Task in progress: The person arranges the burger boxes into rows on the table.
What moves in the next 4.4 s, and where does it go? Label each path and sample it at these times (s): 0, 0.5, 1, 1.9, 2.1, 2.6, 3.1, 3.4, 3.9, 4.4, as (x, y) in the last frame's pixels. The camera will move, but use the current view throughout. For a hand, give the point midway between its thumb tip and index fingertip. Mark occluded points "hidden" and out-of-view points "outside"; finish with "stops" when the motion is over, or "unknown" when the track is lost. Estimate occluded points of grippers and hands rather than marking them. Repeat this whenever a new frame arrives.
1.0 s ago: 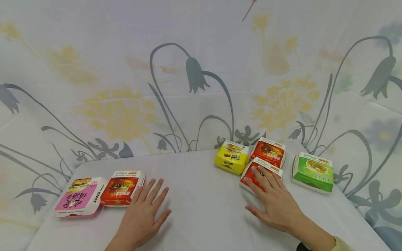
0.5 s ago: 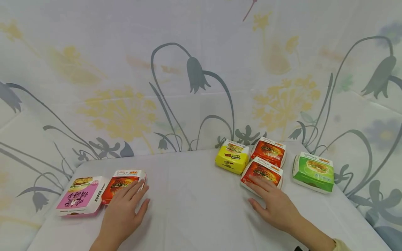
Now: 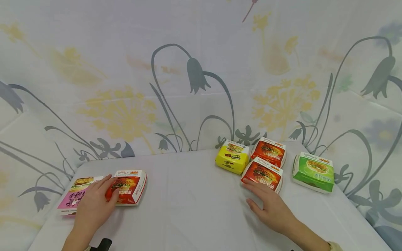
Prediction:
red burger box: (126, 188) (128, 187) (138, 186) (151, 181) (156, 179) (161, 178) stops
left hand: (120, 184) (126, 187) (136, 185) (148, 178) (153, 176) (158, 175) (160, 176) (160, 176) (153, 177) (153, 177)
right hand: (245, 192) (243, 195) (238, 193) (204, 174) (198, 170) (182, 165) (175, 165) (175, 166) (176, 169) (175, 172)

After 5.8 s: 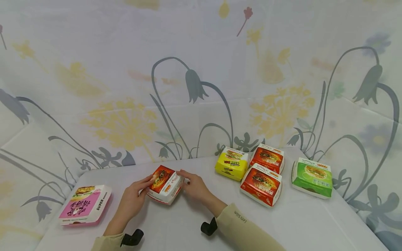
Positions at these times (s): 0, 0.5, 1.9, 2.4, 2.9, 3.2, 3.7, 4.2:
red burger box: (165, 184) (164, 183) (165, 173) stops
left hand: (154, 183) (153, 184) (157, 178) (157, 177) (149, 178) (131, 180) (94, 188) (89, 194)

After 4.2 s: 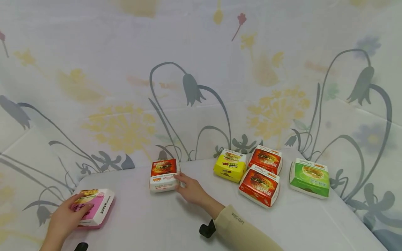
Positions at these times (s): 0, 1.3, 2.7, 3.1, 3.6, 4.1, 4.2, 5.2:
pink burger box: (90, 208) (134, 211) (156, 212) stops
left hand: (89, 198) (136, 201) (158, 202) (161, 200) (160, 202) (157, 205) (157, 206) (160, 207)
right hand: (177, 180) (179, 184) (171, 192) (169, 194) (172, 195) (174, 201) (174, 201) (177, 206)

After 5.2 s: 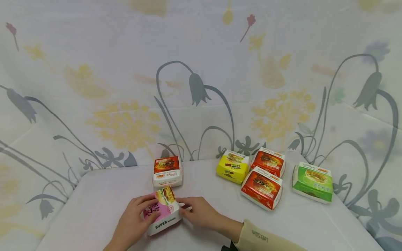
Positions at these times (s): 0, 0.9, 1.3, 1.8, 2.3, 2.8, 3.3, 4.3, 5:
pink burger box: (161, 210) (165, 212) (165, 212) (166, 212) (165, 210) (165, 208) (168, 205) (167, 199) (165, 198)
left hand: (162, 206) (166, 207) (164, 206) (163, 207) (160, 207) (164, 207) (167, 204) (164, 191) (165, 196)
right hand: (178, 205) (180, 193) (179, 197) (180, 199) (180, 200) (178, 200) (181, 200) stops

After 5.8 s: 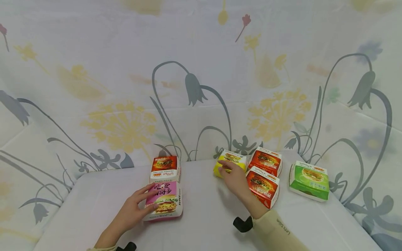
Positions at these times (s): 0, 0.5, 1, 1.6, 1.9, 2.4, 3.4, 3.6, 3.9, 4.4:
yellow burger box: (230, 167) (230, 167) (224, 168) (219, 170) (215, 172) (209, 171) stops
left hand: (163, 197) (163, 197) (163, 197) (161, 190) (170, 178) (192, 164) (203, 168) stops
right hand: (220, 164) (231, 164) (227, 169) (227, 165) (223, 166) (218, 167) (220, 166) stops

